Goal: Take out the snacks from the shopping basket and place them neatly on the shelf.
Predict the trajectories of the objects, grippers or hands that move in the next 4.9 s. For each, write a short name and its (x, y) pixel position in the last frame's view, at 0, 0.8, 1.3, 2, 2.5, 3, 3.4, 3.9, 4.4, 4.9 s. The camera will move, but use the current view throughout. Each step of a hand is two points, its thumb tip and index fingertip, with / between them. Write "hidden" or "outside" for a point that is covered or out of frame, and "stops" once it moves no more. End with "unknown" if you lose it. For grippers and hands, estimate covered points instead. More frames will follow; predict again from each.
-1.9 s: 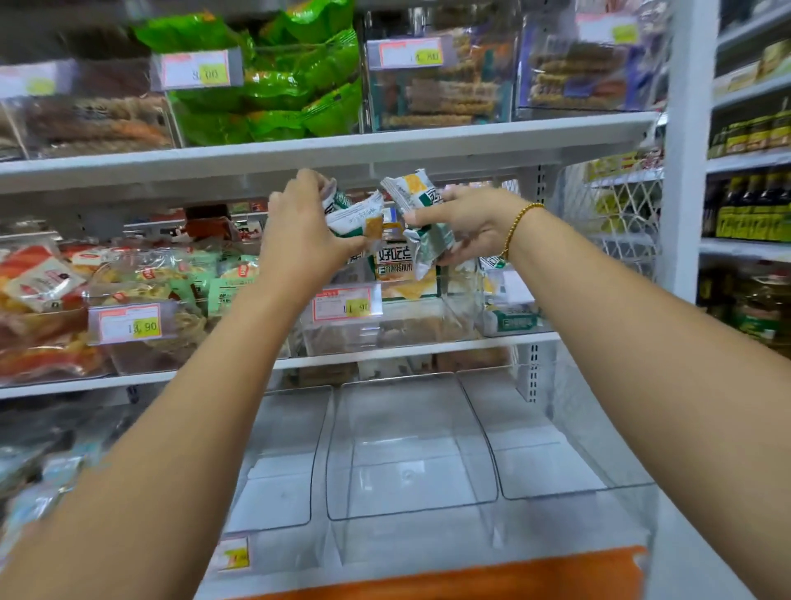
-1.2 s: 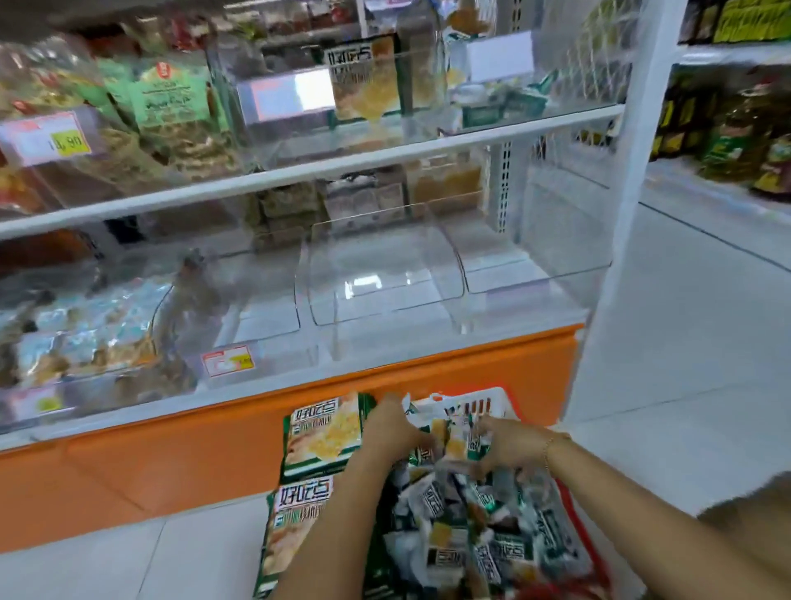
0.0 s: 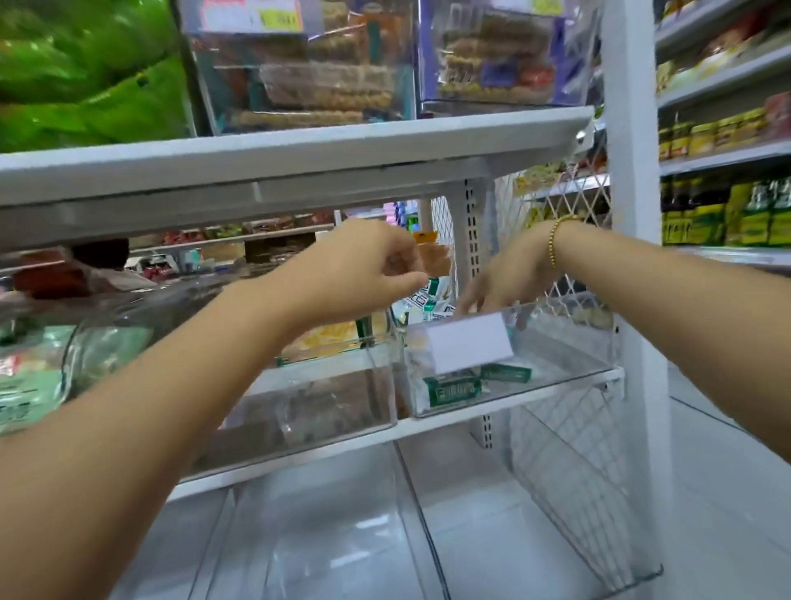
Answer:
bunch of small green-white snack packets: (424, 303) (424, 303) (421, 298) (436, 304) (440, 209) outside outside hidden hidden hidden
bunch of small green-white snack packets: (501, 365) (528, 325) (498, 311) (516, 315) (551, 233) outside outside hidden hidden hidden
left hand: (429, 272)/(417, 278) (441, 283)/(427, 289) (425, 311)/(444, 270) (438, 318)/(441, 281) (465, 264)/(428, 184) outside outside (385, 580)/(389, 584) (401, 340)/(404, 301) (401, 319)/(411, 302)
right hand: (480, 337)/(458, 340) (514, 334)/(515, 325) (488, 330)/(493, 316) (493, 323)/(500, 299) (508, 248)/(542, 196) outside outside (522, 534)/(574, 593) (438, 310)/(420, 308) (472, 320)/(445, 315)

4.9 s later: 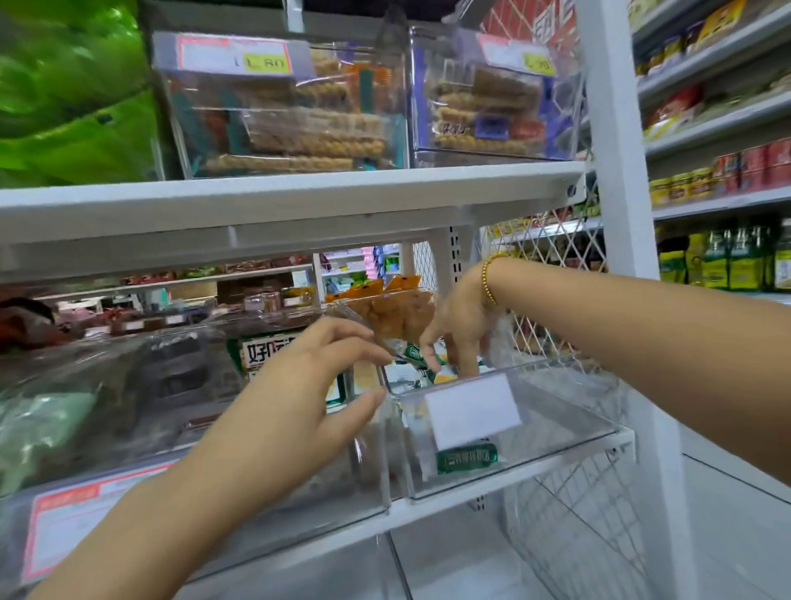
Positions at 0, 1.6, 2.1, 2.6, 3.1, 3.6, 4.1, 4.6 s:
bunch of small green-white snack packets: (447, 365) (478, 301) (494, 302) (492, 304) (487, 296) (548, 267) outside outside
bunch of small green-white snack packets: hidden (435, 355) (435, 355) (432, 370) (428, 349) (403, 284) outside outside
right hand: (467, 377)/(438, 372) (469, 316)/(484, 295) (498, 297)/(498, 286) (498, 305)/(499, 291) (482, 308)/(496, 289) (523, 294)/(549, 249) outside outside

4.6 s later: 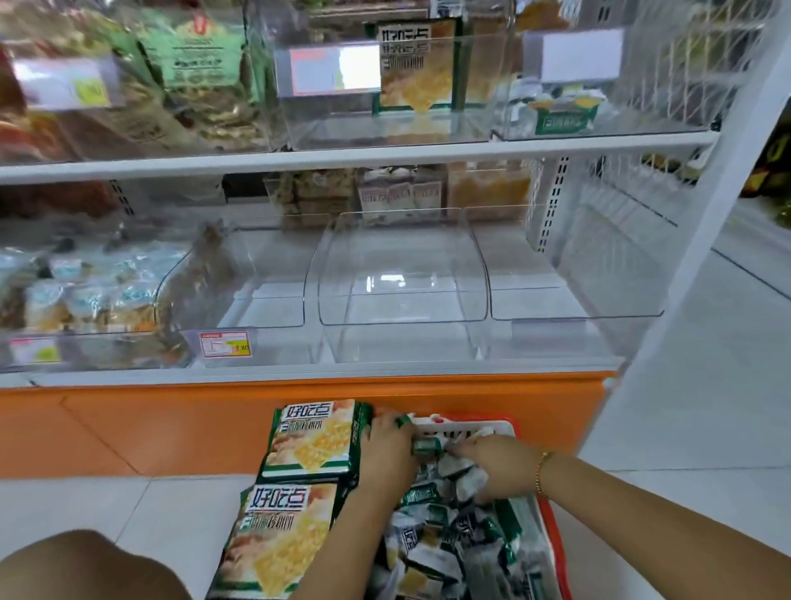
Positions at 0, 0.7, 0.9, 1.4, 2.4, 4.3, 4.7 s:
left hand: (416, 447)/(416, 425) outside (538, 11)/outside (515, 12)/(524, 36) outside/(524, 3) unknown
right hand: (472, 490)/(452, 460) outside outside unknown

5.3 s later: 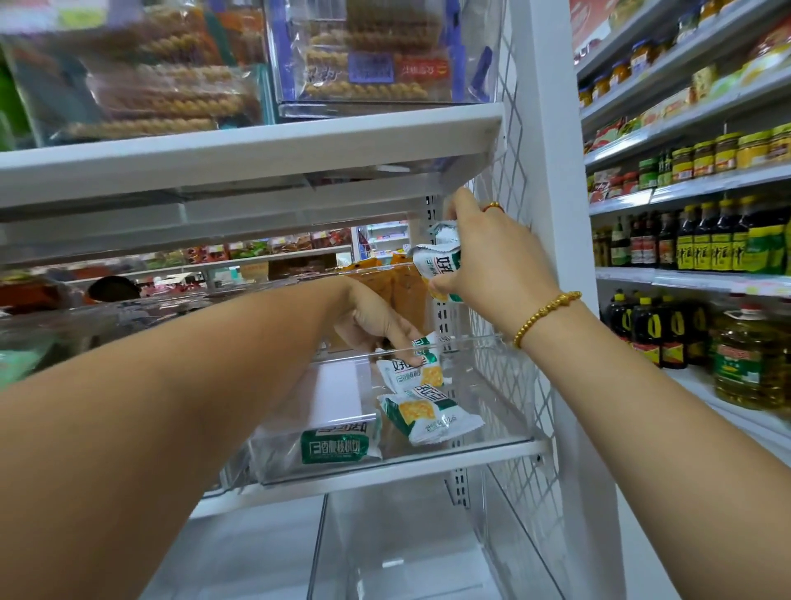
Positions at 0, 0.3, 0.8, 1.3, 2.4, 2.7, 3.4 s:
bunch of small green-white snack packets: (439, 260) (420, 246) hidden hidden hidden hidden hidden
bunch of small green-white snack packets: (412, 367) (384, 337) (269, 217) outside hidden hidden hidden
left hand: (416, 369)/(413, 367) (389, 353)/(392, 326) (297, 290)/(287, 225) outside outside (236, 375)/(263, 346) (189, 381)/(263, 375)
right hand: (429, 273)/(450, 210) (422, 275)/(449, 203) (292, 252)/(382, 150) outside (8, 550)/(94, 582) (343, 342)/(347, 344) unknown

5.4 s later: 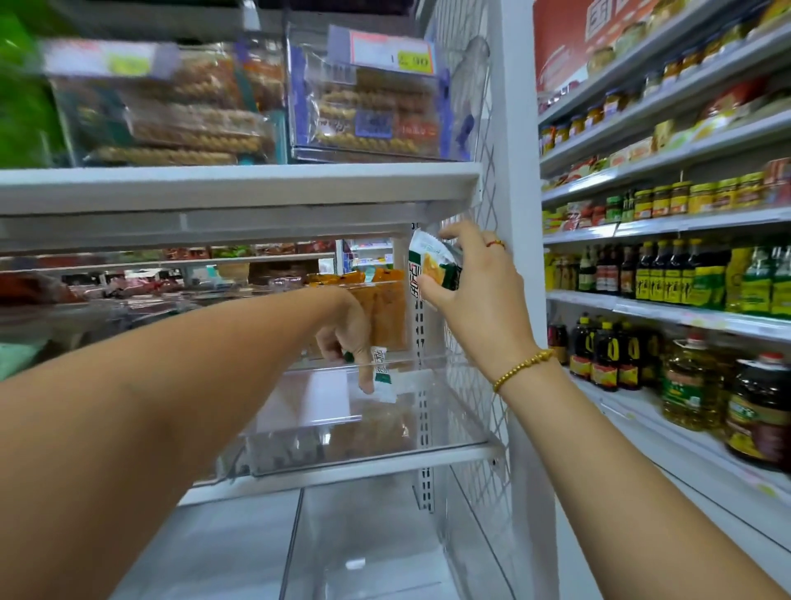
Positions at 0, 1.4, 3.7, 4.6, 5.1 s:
bunch of small green-white snack packets: (433, 264) outside hidden hidden hidden
small green-white snack packet: (379, 374) outside hidden hidden hidden
large green and yellow biscuit pack: (236, 340) (236, 340) (224, 350) outside outside
right hand: (422, 270)/(438, 234) outside (181, 346)/(193, 318) unknown

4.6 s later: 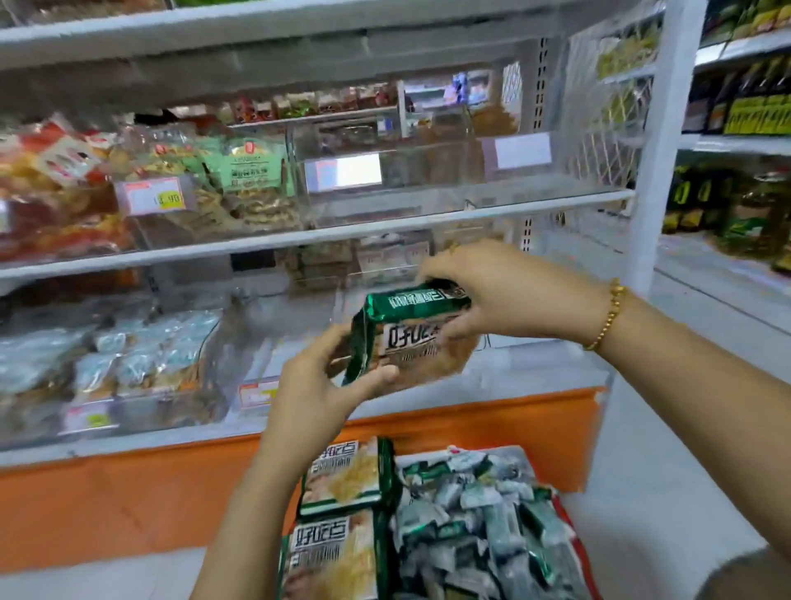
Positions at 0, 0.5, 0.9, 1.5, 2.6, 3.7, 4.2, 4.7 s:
large green and yellow biscuit pack: (414, 334) (333, 460) (324, 467) (324, 467) (324, 467) (324, 467) (324, 467) hidden
small green-white snack packet: hidden hidden hidden (435, 527) (440, 465) (447, 373) (521, 296) (475, 305)
small green-white snack packet: hidden hidden hidden (467, 503) (481, 467) (462, 380) (509, 286) (475, 314)
left hand: (401, 369)/(386, 330) (303, 456)/(308, 473) (315, 463)/(291, 461) (431, 544)/(430, 501) (447, 481)/(450, 483) (457, 370)/(460, 393) (473, 315)/(463, 305) (492, 318)/(472, 303)
right hand: (432, 338)/(419, 295) (461, 493)/(461, 476) (452, 585)/(443, 505) (448, 556)/(450, 515) (479, 470)/(469, 469) (457, 387)/(452, 365) (506, 301)/(516, 297) (476, 320)/(469, 298)

